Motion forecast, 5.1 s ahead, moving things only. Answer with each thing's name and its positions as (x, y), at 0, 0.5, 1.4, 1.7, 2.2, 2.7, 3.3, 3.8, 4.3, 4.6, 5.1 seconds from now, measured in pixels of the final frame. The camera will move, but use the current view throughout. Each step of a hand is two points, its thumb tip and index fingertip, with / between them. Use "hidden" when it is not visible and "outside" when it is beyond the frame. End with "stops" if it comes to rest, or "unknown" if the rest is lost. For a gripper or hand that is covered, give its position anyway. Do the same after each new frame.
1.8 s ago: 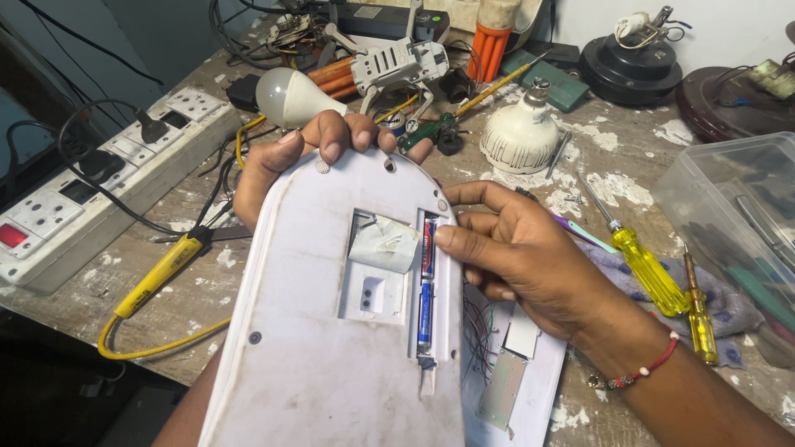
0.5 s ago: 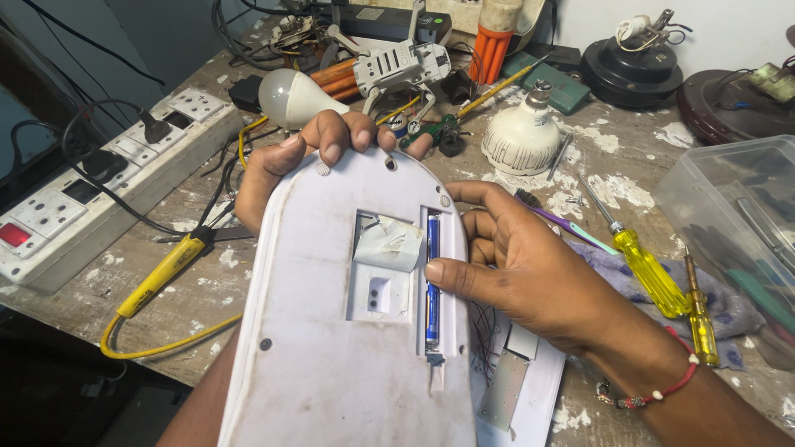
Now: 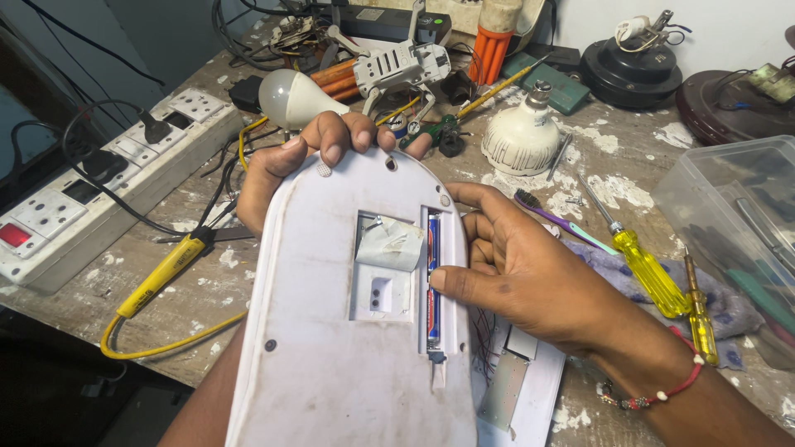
white scale base with battery compartment: (359, 320) (360, 322) (357, 302) (363, 275) (370, 241) (467, 150) (498, 108) (496, 107) (486, 115) (473, 130) (458, 141)
white scale top cover with round opening and display: (512, 370) (512, 370) (512, 370) (512, 370) (471, 384) (513, 269) (533, 239) (530, 232) (526, 236) (517, 242) (508, 259)
left hand: (292, 144)/(328, 160) (289, 144)/(325, 162) (272, 137)/(304, 153) (267, 130)/(296, 142) (273, 117)/(299, 132) (314, 50)/(339, 62) (335, 18)/(369, 17) (328, 16)/(363, 23) (318, 25)/(352, 30) (309, 34)/(333, 45) (303, 44)/(324, 58)
right hand: (436, 278)/(437, 194) (437, 280)/(436, 192) (515, 269)/(504, 213) (573, 419)/(536, 384) (582, 408)/(574, 392) (676, 289)/(719, 265) (605, 279)/(658, 212) (599, 280)/(637, 233) (600, 286)/(642, 242) (589, 300)/(637, 258) (578, 312)/(617, 277)

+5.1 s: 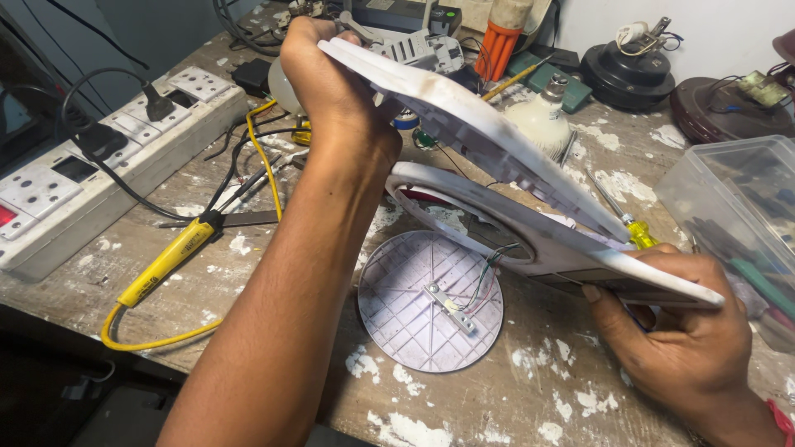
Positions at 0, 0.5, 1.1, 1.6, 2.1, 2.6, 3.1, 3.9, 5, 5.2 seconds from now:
white scale base with battery compartment: (478, 130) (478, 130) (481, 138) (481, 148) (477, 153) (478, 155) (486, 151) (405, 163) (388, 237) (386, 241)
white scale top cover with round opening and display: (547, 242) (545, 246) (526, 277) (518, 299) (517, 291) (511, 303) (541, 274) (489, 300) (517, 303) (508, 301)
left hand: (328, 22)/(347, 39) (325, 23)/(350, 37) (329, 24)/(354, 40) (332, 23)/(354, 42) (332, 25)/(353, 38) (335, 21)/(355, 40) (341, 23)/(362, 43) (316, 37)/(331, 55) (308, 82)/(333, 99) (311, 88)/(334, 103)
right hand: (594, 301)/(635, 266) (593, 303)/(639, 271) (569, 326)/(618, 303) (579, 350)/(607, 316) (591, 349)/(603, 319) (578, 351)/(586, 326) (582, 325)/(617, 298) (573, 330)/(569, 317) (601, 384)/(567, 335) (583, 335)/(561, 307)

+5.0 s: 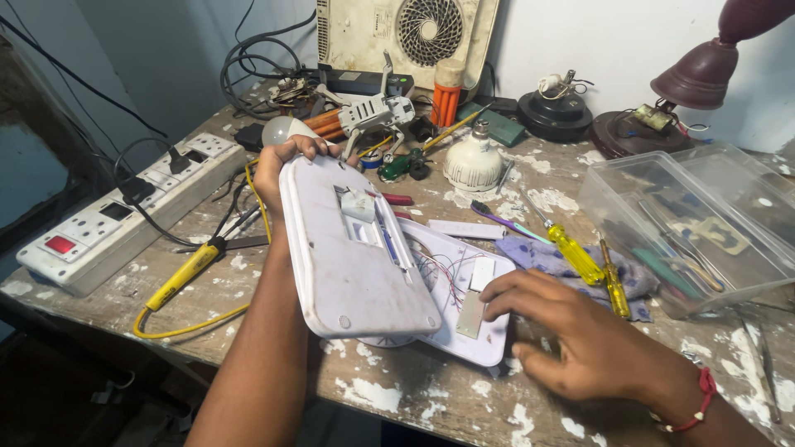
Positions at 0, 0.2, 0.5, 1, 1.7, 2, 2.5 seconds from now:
white scale base with battery compartment: (354, 252) (353, 256) (349, 263) (348, 270) (348, 274) (347, 270) (335, 254)
white scale top cover with round opening and display: (450, 292) (448, 294) (448, 292) (451, 290) (454, 290) (458, 291) (461, 273)
left hand: (286, 141)/(305, 152) (289, 145)/(307, 155) (296, 150)/(312, 160) (299, 151)/(316, 161) (296, 149)/(317, 162) (293, 150)/(311, 160) (285, 148)/(301, 159)
right hand: (517, 349)/(487, 313) (506, 315)/(488, 295) (500, 340)/(488, 327) (481, 391)/(476, 340) (484, 385)/(478, 337) (492, 380)/(494, 348) (513, 321)/(526, 309)

